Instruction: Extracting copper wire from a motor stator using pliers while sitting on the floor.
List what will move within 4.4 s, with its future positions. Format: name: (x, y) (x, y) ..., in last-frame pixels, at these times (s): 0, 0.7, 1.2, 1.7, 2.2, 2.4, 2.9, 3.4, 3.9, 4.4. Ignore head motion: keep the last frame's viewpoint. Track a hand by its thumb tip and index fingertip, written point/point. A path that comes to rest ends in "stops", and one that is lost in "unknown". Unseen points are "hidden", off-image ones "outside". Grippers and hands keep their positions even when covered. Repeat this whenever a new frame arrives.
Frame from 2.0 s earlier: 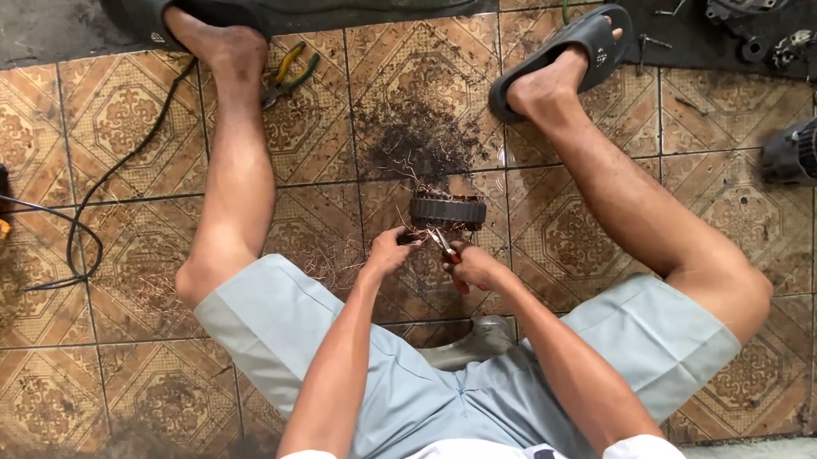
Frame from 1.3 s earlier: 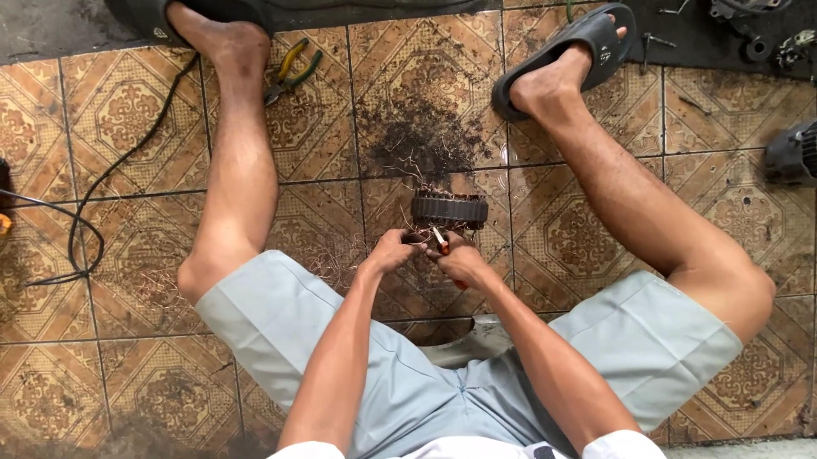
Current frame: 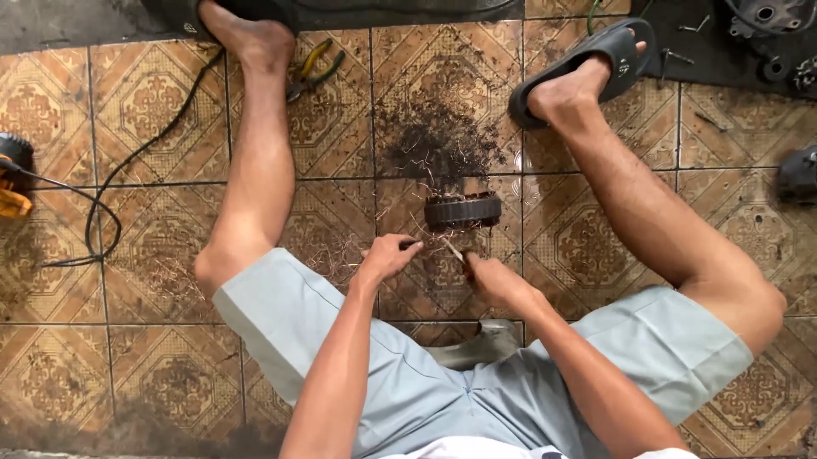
orange-handled long-nose pliers: (465, 263) (461, 270) (443, 256) (442, 253) (482, 281) (463, 286) (470, 280) (446, 270) (439, 268) (462, 279)
left hand: (421, 242)/(415, 243) (419, 246)/(415, 247) (421, 250)/(418, 250) (426, 254)/(421, 256) (401, 263)/(393, 267) (401, 270)/(391, 263) (405, 246)/(413, 243) (420, 257)/(421, 257) (414, 263)/(416, 262) (413, 260)/(424, 223)
right hand: (478, 289)/(473, 259) (463, 288)/(473, 277) (447, 279)/(457, 278) (437, 274)/(454, 277) (476, 291)/(492, 282) (456, 296)/(466, 291) (457, 287)/(468, 282) (435, 280)/(450, 274) (426, 281)/(442, 274) (446, 289)/(467, 276)

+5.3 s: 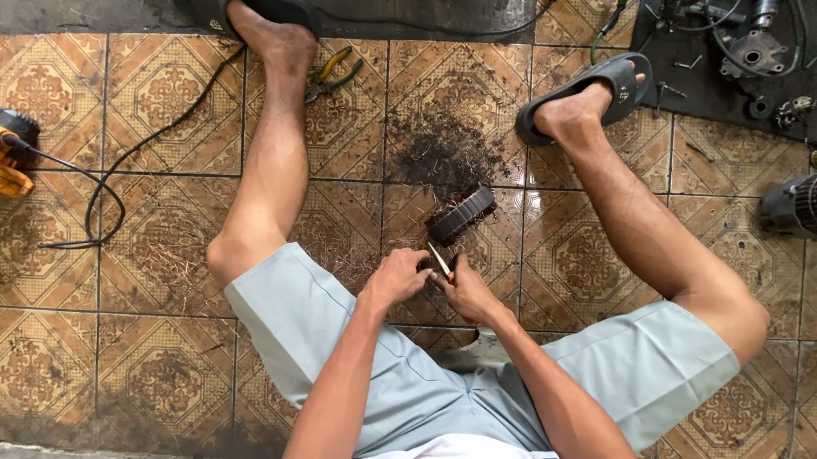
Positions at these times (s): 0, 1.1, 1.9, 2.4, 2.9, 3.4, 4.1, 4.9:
orange-handled long-nose pliers: (451, 275) (467, 284) (444, 277) (430, 260) stops
small clump of copper wire: (423, 263) hidden (418, 247) (419, 244) (419, 247) (421, 244) (417, 239) (417, 237)
left hand: (426, 271)/(428, 263) (423, 250)/(420, 211) (415, 250)/(411, 219) (422, 254)/(408, 224) (422, 259)/(407, 225) (425, 258)/(410, 226) (421, 252)/(406, 220) (422, 252)/(406, 223)
right hand: (439, 274)/(452, 272) (454, 289)/(458, 285) (426, 286)/(444, 289) (417, 268)/(425, 277) (422, 271)/(426, 280) (424, 272)/(428, 285) (429, 272)/(435, 276) (427, 269)/(434, 281)

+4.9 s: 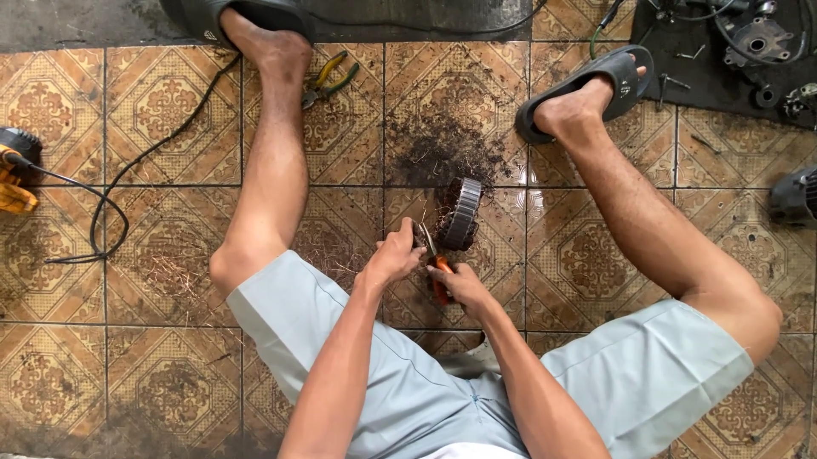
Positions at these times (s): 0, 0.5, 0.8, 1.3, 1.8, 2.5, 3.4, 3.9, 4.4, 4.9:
orange-handled long-nose pliers: (437, 261) (436, 260) (439, 258) (439, 258) (435, 263) (434, 260) (433, 260) (444, 250) (459, 256) (465, 260)
small clump of copper wire: (419, 237) (418, 237) (421, 240) (420, 238) (417, 239) (416, 234) (393, 214) hidden hidden hidden
left hand: (424, 252)/(406, 224) (423, 253)/(406, 225) (425, 256)/(408, 226) (424, 255)/(407, 228) (419, 250)/(413, 244) (416, 243)/(416, 239) (408, 224)/(399, 215) (394, 251)/(383, 226) (333, 254)/(313, 248) (406, 237)/(407, 221)
right hand: (429, 270)/(437, 282) (425, 270)/(436, 279) (432, 265)/(439, 269) (423, 273)/(437, 275) (429, 269)/(439, 290) (428, 270)/(438, 281) (423, 272)/(434, 280) (426, 257)/(435, 265) (446, 262)/(455, 265) (452, 265)/(458, 268)

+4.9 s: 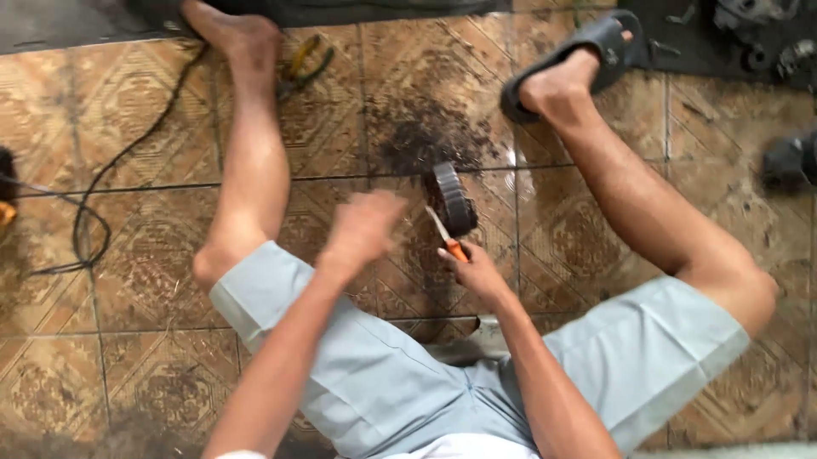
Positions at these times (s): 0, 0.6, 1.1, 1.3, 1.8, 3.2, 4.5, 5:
dark round motor stator: (452, 199) (452, 199) (452, 199) (452, 199) (447, 184) (437, 190) (431, 216) (431, 212)
orange-handled long-nose pliers: (453, 246) (444, 245) (459, 259) (463, 264) (466, 191) (431, 189) (437, 198) (431, 200)
left hand: (391, 226)/(391, 209) (333, 238)/(329, 244) (415, 241)/(415, 227) (408, 232)/(411, 223) (412, 238)/(413, 234) (398, 298)/(391, 300) (404, 266)/(405, 260) (407, 257)/(405, 252)
right hand: (440, 253)/(446, 255) (430, 261)/(440, 259) (448, 268)/(457, 274) (451, 276)/(463, 279) (443, 203)/(466, 205) (435, 207)/(450, 198) (440, 208)/(449, 207) (429, 216)/(446, 206)

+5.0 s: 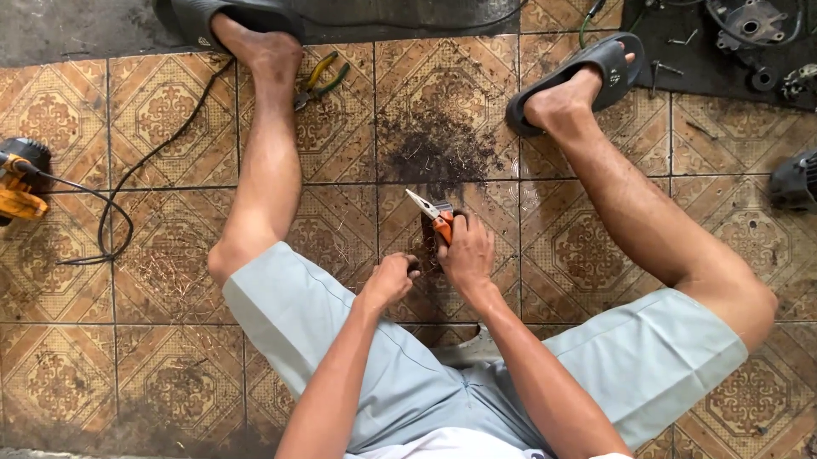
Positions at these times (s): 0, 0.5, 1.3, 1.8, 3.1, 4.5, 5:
dark round motor stator: (440, 232) (442, 235) (468, 224) (488, 218) (451, 238) (438, 219) (437, 225)
orange-handled long-nose pliers: (440, 221) (444, 224) (479, 221) (491, 212) (461, 239) (568, 199) (550, 207)
left hand: (416, 275)/(414, 271) (386, 291)/(384, 294) (339, 269)/(336, 266) (300, 250)/(290, 242) (394, 273)/(380, 242) (434, 193)/(429, 208) (437, 195)/(436, 211)
right hand: (439, 237)/(455, 227) (439, 239)/(457, 229) (472, 247)/(483, 220) (480, 231)/(501, 216) (467, 260)/(477, 239) (571, 210)/(561, 193) (544, 213)/(542, 208)

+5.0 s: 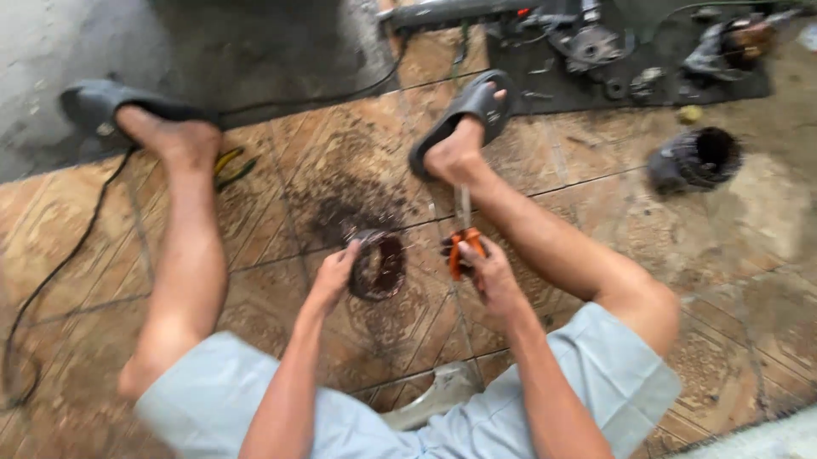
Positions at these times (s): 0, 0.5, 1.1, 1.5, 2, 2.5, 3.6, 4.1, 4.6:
dark round motor stator: (377, 265) (374, 267) (382, 251) (367, 230) (359, 228) (367, 235) (373, 266) (370, 276) (345, 274)
orange-handled long-nose pliers: (465, 237) (459, 240) (448, 245) (457, 237) (458, 236) (457, 236) (457, 240) (441, 283) (444, 282)
left hand: (359, 246)/(365, 258) (351, 254)/(364, 264) (390, 246)/(371, 227) (351, 188)/(355, 200) (346, 179)/(336, 198) (351, 207)/(349, 210) (388, 259)/(380, 260) (384, 274)/(371, 273) (330, 243)/(334, 266)
right hand: (459, 245)/(459, 238) (455, 249)/(453, 243) (438, 254)/(444, 258) (447, 247)/(452, 249) (450, 245)/(453, 248) (447, 245)/(452, 248) (446, 248)/(451, 254) (440, 296)/(451, 306) (446, 294)/(453, 303)

